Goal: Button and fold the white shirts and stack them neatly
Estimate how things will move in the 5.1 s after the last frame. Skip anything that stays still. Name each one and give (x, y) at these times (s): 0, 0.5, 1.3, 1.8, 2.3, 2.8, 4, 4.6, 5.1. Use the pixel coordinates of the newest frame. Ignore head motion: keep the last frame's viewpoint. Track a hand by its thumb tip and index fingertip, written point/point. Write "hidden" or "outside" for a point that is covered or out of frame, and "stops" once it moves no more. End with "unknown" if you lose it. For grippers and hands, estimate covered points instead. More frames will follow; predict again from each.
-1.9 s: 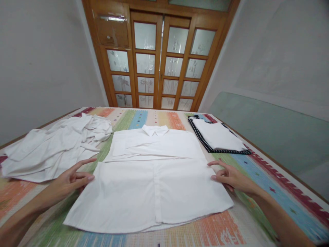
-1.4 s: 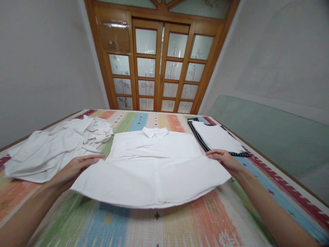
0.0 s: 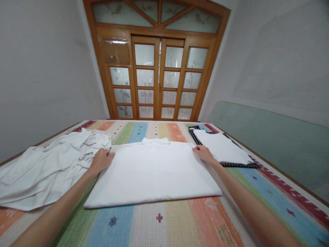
white collared shirt: (155, 172) (155, 169) (154, 168) (155, 168) (154, 168) (154, 168) (154, 168) (153, 169) (160, 179)
left hand: (114, 153)/(110, 160) (114, 149)/(111, 153) (115, 149)/(112, 151) (112, 153)/(110, 150) (154, 174)/(156, 165) (127, 177)/(128, 165) (157, 203)/(161, 182) (164, 207)/(166, 186) (147, 196)/(151, 186)
right hand: (194, 149)/(194, 152) (193, 146)/(195, 148) (196, 148)/(196, 147) (196, 148)/(195, 145) (154, 176)/(153, 164) (185, 169)/(187, 159) (156, 149)/(157, 144) (152, 145)/(152, 138) (165, 149)/(167, 138)

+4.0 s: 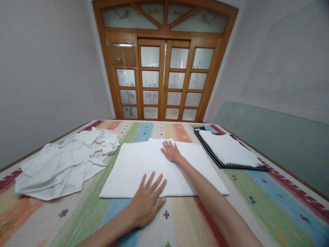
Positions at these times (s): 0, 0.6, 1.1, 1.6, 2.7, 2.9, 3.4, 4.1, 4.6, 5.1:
white collared shirt: (160, 168) (160, 167) (167, 177) (162, 179) (162, 181) (163, 182) (165, 187) (162, 180) stops
left hand: (164, 200)/(168, 181) (171, 205)/(173, 184) (155, 193)/(158, 184) (140, 167)/(141, 165) (142, 157)/(138, 151) (141, 153)/(138, 149) (138, 150)/(132, 150) (140, 155)/(134, 155) (147, 155)/(148, 154) (139, 154)/(134, 152)
right hand: (162, 149)/(163, 143) (158, 144)/(158, 138) (171, 149)/(173, 139) (186, 164)/(188, 148) (189, 160)/(186, 151) (189, 157)/(188, 150) (199, 151)/(201, 148) (180, 151)/(181, 148) (161, 162)/(158, 156) (187, 152)/(188, 147)

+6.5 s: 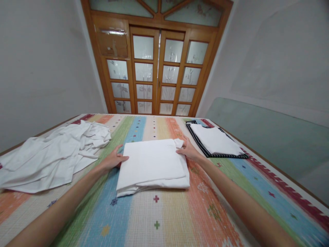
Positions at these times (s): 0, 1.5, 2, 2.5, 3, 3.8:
white collared shirt: (153, 165) (153, 166) (153, 166) (153, 166) (152, 167) (165, 169)
left hand: (129, 156)/(123, 145) (148, 152)/(147, 144) (143, 150)/(141, 143) (138, 150)/(136, 144) (136, 152)/(134, 145) (138, 162)/(137, 164)
right hand: (176, 151)/(181, 136) (166, 149)/(169, 140) (157, 148)/(160, 141) (154, 176)/(151, 162) (174, 187)/(164, 175) (167, 172)/(165, 174)

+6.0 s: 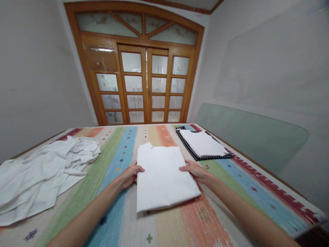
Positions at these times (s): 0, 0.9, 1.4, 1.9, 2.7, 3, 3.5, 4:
white collared shirt: (163, 176) (207, 134) (204, 142) stops
white collared shirt: (44, 174) (44, 174) (44, 174) (44, 174) (44, 174) (34, 176) (48, 164) (109, 194)
left hand: (144, 171)/(145, 162) (192, 133)/(185, 127) (197, 148)/(191, 141) (202, 154)/(194, 146) (120, 149)/(118, 142) (54, 156)/(45, 158) (54, 134)/(56, 142) (139, 164)/(134, 172)
right hand: (179, 170)/(176, 163) (217, 133)/(216, 127) (217, 141)/(217, 138) unknown

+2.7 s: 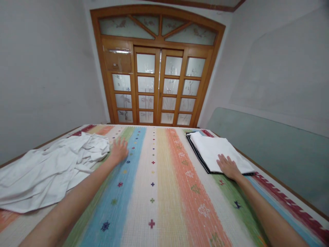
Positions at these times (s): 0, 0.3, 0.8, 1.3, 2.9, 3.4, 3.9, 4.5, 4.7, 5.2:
white collared shirt: (54, 168) (51, 169) (65, 159) (117, 199) (151, 188) (144, 189) (153, 177) (155, 169) (155, 170) (151, 169)
left hand: (128, 150)/(127, 143) (69, 151)/(62, 152) (70, 131)/(71, 139) (147, 172)/(141, 179) (122, 155)/(121, 160) (120, 158)/(120, 162) (110, 153)/(115, 150) (109, 156)/(111, 156) unknown
right hand: (218, 161)/(217, 156) (219, 164)/(218, 159) (195, 157)/(191, 154) (148, 157)/(143, 160) unknown

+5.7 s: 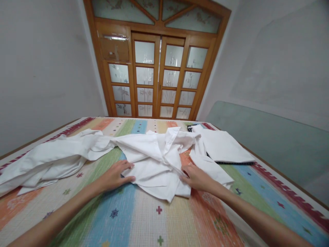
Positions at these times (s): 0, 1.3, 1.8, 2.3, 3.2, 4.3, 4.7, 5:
white collared shirt: (157, 163) (160, 191) (160, 181) (162, 176) (160, 181) (156, 177) (156, 174) (156, 174)
left hand: (134, 177)/(133, 168) (146, 148)/(146, 146) (155, 151)/(150, 144) (156, 146)/(150, 139) (155, 151)/(155, 143) (156, 145)/(155, 140) stops
right hand: (182, 177)/(184, 176) (180, 229)/(194, 229) (179, 144)/(179, 146) (166, 145)/(167, 140) (167, 160)/(164, 149) (171, 145)/(166, 143) (168, 130)/(168, 133) (156, 136)/(155, 137)

